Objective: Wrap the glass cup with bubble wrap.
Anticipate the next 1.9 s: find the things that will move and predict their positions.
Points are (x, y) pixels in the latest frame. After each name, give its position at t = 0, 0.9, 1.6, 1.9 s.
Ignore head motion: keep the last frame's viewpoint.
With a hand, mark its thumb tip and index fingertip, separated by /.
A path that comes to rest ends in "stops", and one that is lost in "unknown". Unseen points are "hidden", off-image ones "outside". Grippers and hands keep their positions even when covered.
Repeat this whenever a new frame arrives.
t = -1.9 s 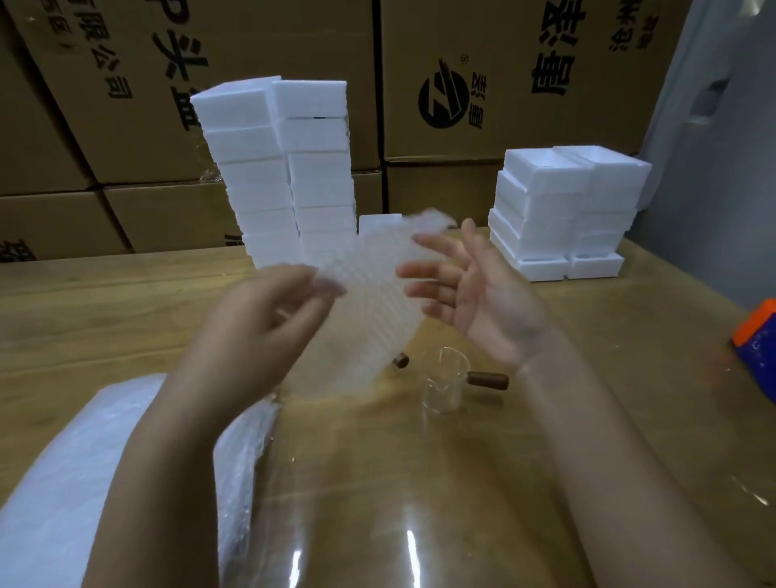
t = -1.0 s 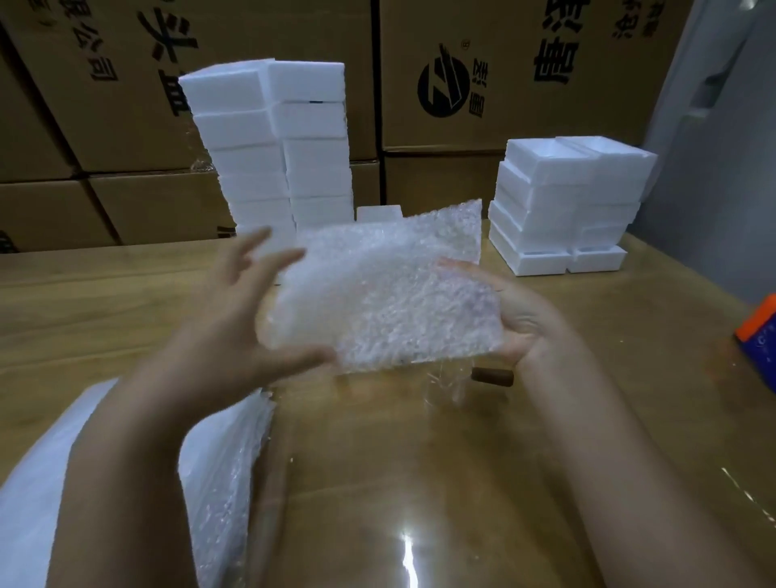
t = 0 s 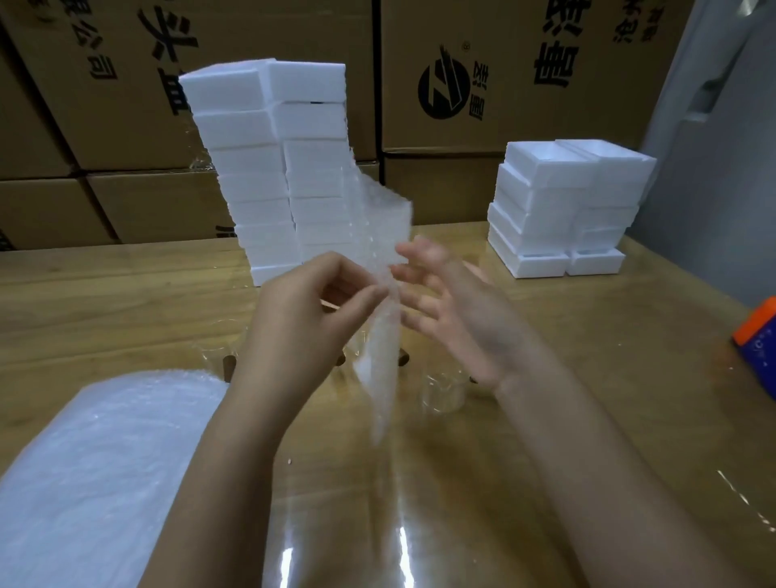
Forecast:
bubble wrap sheet: (376, 291) (375, 312) (338, 328) (347, 425)
left hand: (385, 287)/(377, 296) (293, 250)/(281, 264) (549, 379)/(523, 380) (338, 299)/(341, 304)
right hand: (411, 240)/(391, 247) (464, 250)/(468, 245) unknown

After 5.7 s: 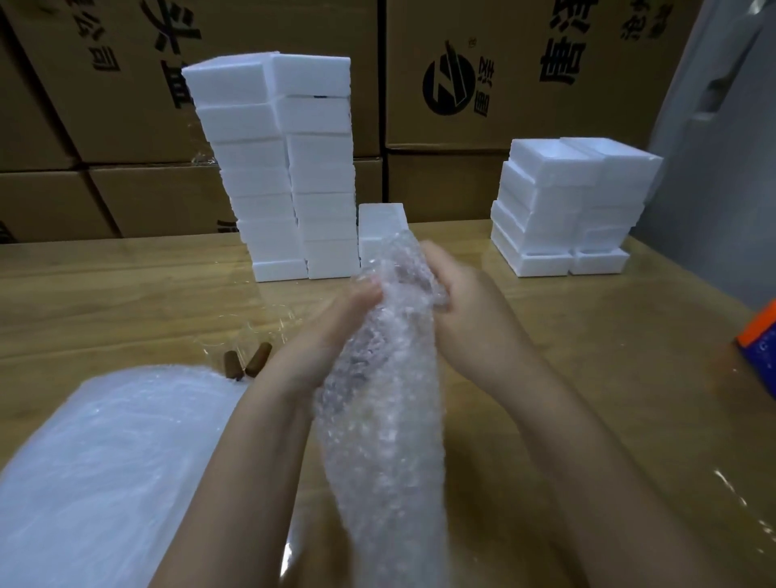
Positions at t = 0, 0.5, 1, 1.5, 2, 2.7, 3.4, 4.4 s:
bubble wrap sheet: (388, 400) (402, 394) (354, 304) (375, 297) (389, 289) (396, 276) (380, 265) (409, 276)
glass cup with wooden handle: (394, 309) (402, 315) (364, 291) (378, 293) (386, 295) (393, 285) (380, 265) (409, 279)
left hand: (395, 281)/(405, 273) (411, 336)/(395, 252) (360, 284)/(359, 241) (369, 303)/(365, 235) (393, 322)/(392, 232) (373, 298)/(357, 293) (383, 265)/(379, 240) (425, 319)/(386, 222)
right hand: (381, 283)/(383, 276) (421, 272)/(417, 277) (339, 307)/(372, 246) (376, 286)/(394, 247) (399, 282)/(409, 251) (373, 298)/(404, 245) (384, 278)/(385, 232) (419, 271)/(420, 261)

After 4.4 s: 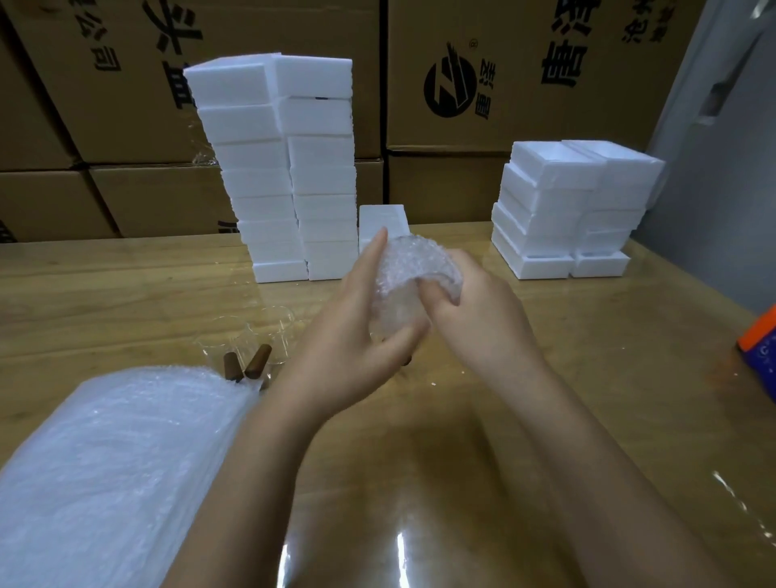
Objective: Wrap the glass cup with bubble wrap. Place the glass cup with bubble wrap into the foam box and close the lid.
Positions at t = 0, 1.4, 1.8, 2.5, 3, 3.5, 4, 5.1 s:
bubble wrap sheet: (410, 279) (361, 322) (345, 319) (414, 280) (363, 328) (386, 334) (398, 318) (328, 283)
glass cup with wooden handle: (410, 281) (365, 327) (350, 325) (414, 286) (367, 334) (383, 336) (382, 314) (311, 286)
white foam box base: (554, 162) (554, 162) (554, 162) (554, 162) (554, 162) (554, 162) (554, 162) (450, 267)
left hand: (426, 322)/(387, 225) (425, 336)/(403, 289) (410, 335)/(398, 284) (395, 272)/(400, 247) (421, 354)/(404, 289) (435, 354)/(413, 294) (417, 322)/(387, 272) (349, 283)/(308, 244)
right hand: (420, 273)/(421, 263) (360, 363)/(379, 362) (318, 394)/(348, 371) (381, 303)/(388, 287) (362, 384)/(376, 379) (376, 378)/(346, 320) (499, 183)/(487, 191) (493, 304)/(501, 303)

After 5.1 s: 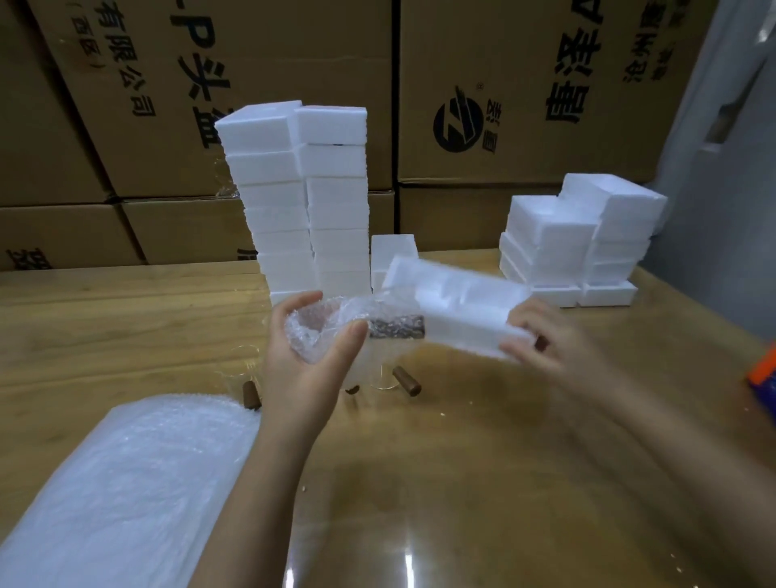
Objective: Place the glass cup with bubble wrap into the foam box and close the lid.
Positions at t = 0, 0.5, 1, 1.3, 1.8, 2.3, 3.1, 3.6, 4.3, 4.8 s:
bubble wrap sheet: (346, 327) (374, 400) (433, 425) (412, 449) (402, 451) (399, 453) (411, 451) (411, 451) (411, 451) hidden
glass cup with wooden handle: (330, 330) (357, 403) (431, 425) (412, 449) (402, 451) (399, 453) (405, 449) (405, 449) (405, 449) hidden
white foam box base: (458, 307) (451, 502) (451, 502) (438, 490) (431, 486) (437, 480) (443, 471) (447, 472) (442, 483) (442, 483)
white foam box lid: (550, 221) (550, 221) (550, 221) (550, 221) (550, 221) (550, 221) (550, 221) (540, 219) (496, 227) (449, 416)
left hand: (364, 329)/(327, 290) (393, 411)/(352, 362) (412, 424)/(386, 353) (353, 451)/(376, 433) (355, 440)/(365, 403) (356, 444)/(369, 416) (350, 429)/(373, 413) (348, 424)/(372, 419) (340, 430)/(359, 415) (339, 399)/(349, 408)
right hand: (500, 340)/(508, 339) (513, 471)/(500, 438) (462, 385)/(480, 425) (437, 399)/(453, 432) (424, 409)/(430, 410) (390, 470)/(385, 404) (528, 254)/(526, 230) (555, 244)/(559, 209) (542, 245)/(558, 216) (520, 381)/(504, 387)

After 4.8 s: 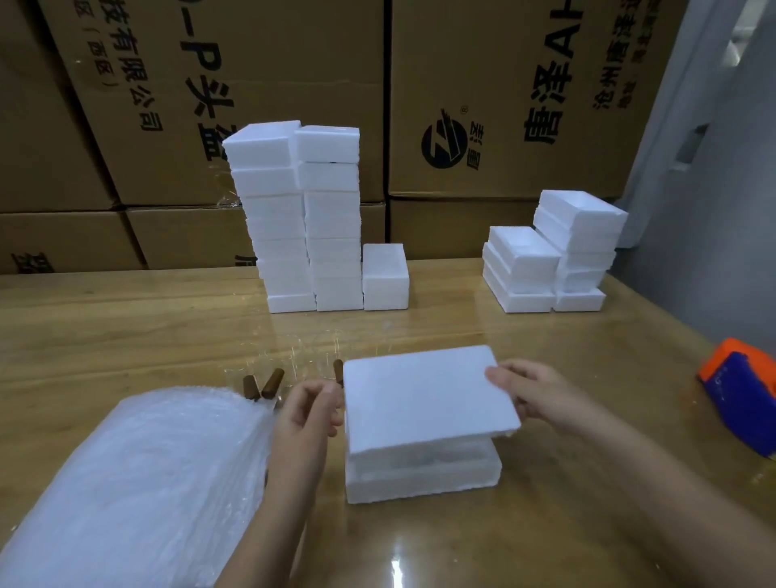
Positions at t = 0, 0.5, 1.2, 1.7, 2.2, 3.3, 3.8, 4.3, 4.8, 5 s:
white foam box base: (423, 473) (423, 473) (423, 475) (410, 472) (410, 479) (399, 253) (383, 258) (384, 261) stops
white foam box lid: (427, 400) (424, 424) (424, 426) (416, 424) (426, 428) (398, 219) (382, 231) stops
left hand: (332, 386)/(340, 394) (354, 420)/(345, 417) (354, 409)/(351, 422) (348, 403)/(349, 409) (359, 378)/(365, 379) (385, 418)/(376, 450) (388, 419)/(371, 454) (387, 417)/(377, 452) (381, 414)/(375, 447) (378, 410)/(373, 444)
right hand: (488, 370)/(478, 379) (476, 393)/(474, 407) (469, 394)/(467, 397) (470, 409)/(459, 399) (511, 437)/(473, 421) (410, 229)/(423, 247) (390, 235)/(401, 251) (407, 235)/(404, 251) (422, 267)/(416, 275) (411, 333)/(415, 350)

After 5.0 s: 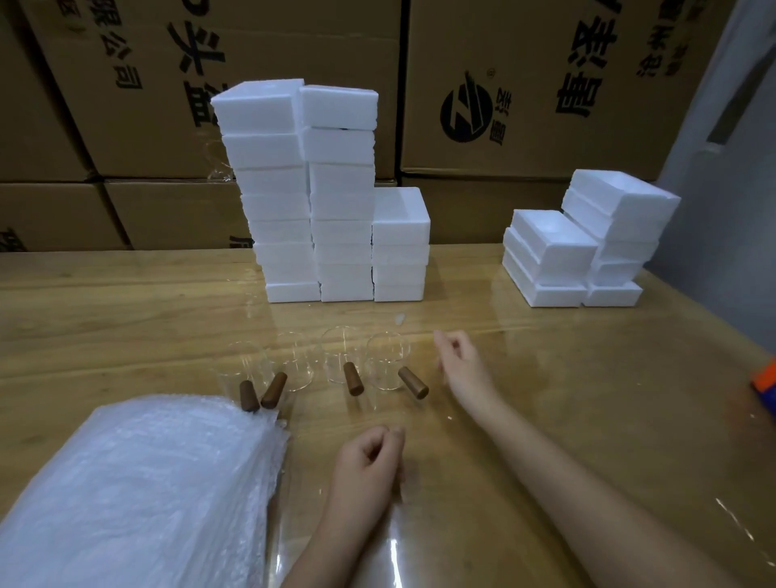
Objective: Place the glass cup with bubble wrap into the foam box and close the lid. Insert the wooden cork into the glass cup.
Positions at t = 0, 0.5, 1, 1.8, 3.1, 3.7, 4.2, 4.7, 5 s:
glass cup with wooden handle: (389, 361) (396, 373) (405, 418) (419, 430) (379, 433) (363, 434) (391, 449) (369, 437) (360, 436)
left hand: (399, 426)/(395, 468) (389, 419)/(389, 460) (395, 422)/(388, 393) (396, 430)/(409, 395) (349, 402)/(380, 402) (334, 404)/(369, 399) (361, 413)/(390, 423) (332, 411)/(370, 403) (325, 409)/(362, 403)
right hand: (433, 332)/(437, 352) (426, 395)/(433, 390) (456, 409)/(451, 411) (429, 428)/(446, 467) (428, 420)/(418, 434) (389, 481)/(374, 423) (389, 462)/(392, 385) (378, 479)/(388, 401) (357, 505)/(375, 420)

